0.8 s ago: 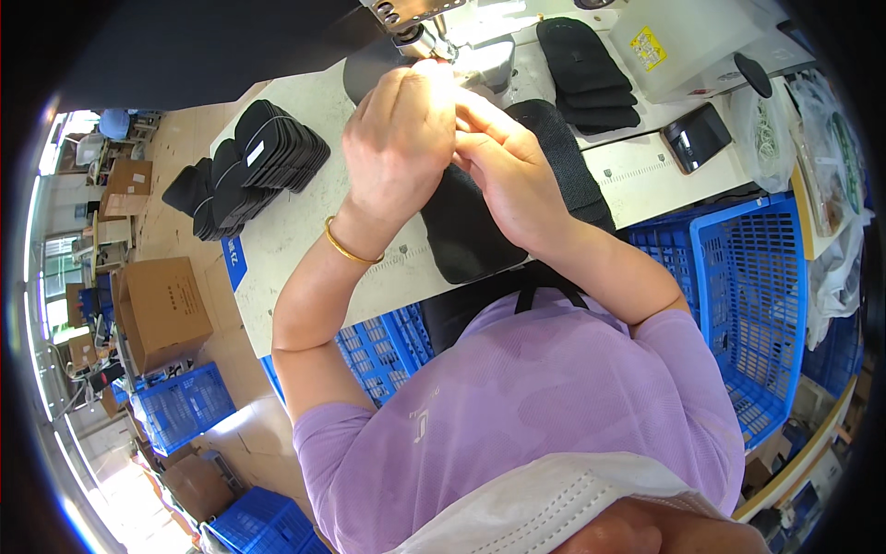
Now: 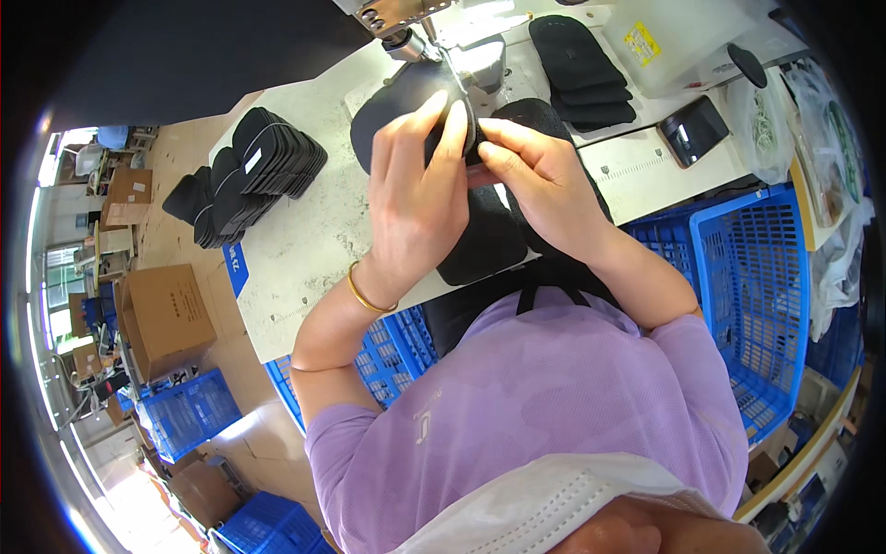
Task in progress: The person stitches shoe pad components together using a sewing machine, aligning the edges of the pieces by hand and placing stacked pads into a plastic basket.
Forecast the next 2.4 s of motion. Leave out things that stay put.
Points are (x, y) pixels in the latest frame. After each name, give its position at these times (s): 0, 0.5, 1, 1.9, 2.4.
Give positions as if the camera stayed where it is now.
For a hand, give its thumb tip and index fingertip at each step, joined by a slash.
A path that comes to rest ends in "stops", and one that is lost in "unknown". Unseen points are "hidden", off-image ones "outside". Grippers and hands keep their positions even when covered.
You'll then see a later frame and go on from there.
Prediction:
black shoe pad piece: (408, 111) (411, 118) (385, 111) (355, 100) (395, 98)
left hand: (442, 142)/(463, 111) (449, 172)/(467, 147) (443, 147)/(448, 118) (426, 105)/(430, 76) (356, 121)/(381, 77)
right hand: (485, 142)/(459, 143) (476, 154)/(478, 172) (482, 118)/(470, 143) (472, 110)/(454, 128) (452, 121)/(436, 116)

